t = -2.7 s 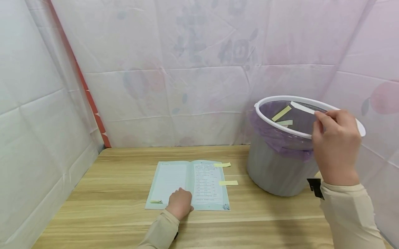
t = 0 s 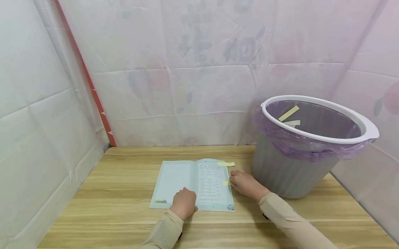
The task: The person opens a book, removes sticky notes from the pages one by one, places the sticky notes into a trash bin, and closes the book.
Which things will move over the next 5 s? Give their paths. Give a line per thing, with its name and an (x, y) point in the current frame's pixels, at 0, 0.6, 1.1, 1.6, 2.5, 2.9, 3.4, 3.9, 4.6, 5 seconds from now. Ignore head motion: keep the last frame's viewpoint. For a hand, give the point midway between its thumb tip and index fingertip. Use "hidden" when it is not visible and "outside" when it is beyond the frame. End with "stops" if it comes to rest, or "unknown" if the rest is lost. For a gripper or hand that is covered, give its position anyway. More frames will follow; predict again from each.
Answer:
yellow sticky note strip: (228, 183) (228, 182) (229, 180) (248, 164) (309, 114) hidden hidden hidden hidden hidden
right hand: (240, 187) (241, 185) (243, 179) (252, 153) (330, 116) (328, 117) (296, 121) (245, 142) (233, 161) (236, 167)

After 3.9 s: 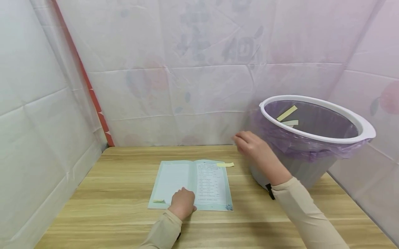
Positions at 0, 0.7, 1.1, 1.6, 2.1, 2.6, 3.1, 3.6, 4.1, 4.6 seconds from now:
yellow sticky note strip: (225, 165) (225, 165) (223, 165) (221, 165) (221, 165) (223, 164) (224, 162) (229, 140) (296, 97) (309, 110)
right hand: (243, 142) (232, 161) (235, 167) (234, 167) (234, 168) (235, 167) (237, 166) (243, 146) (313, 106) (329, 115)

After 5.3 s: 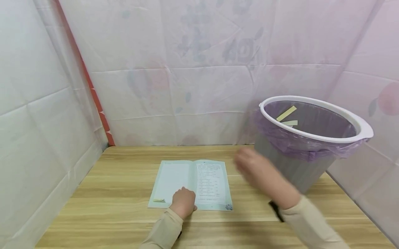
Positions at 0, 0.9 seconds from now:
left hand: (198, 208) (191, 189)
right hand: (245, 161) (231, 200)

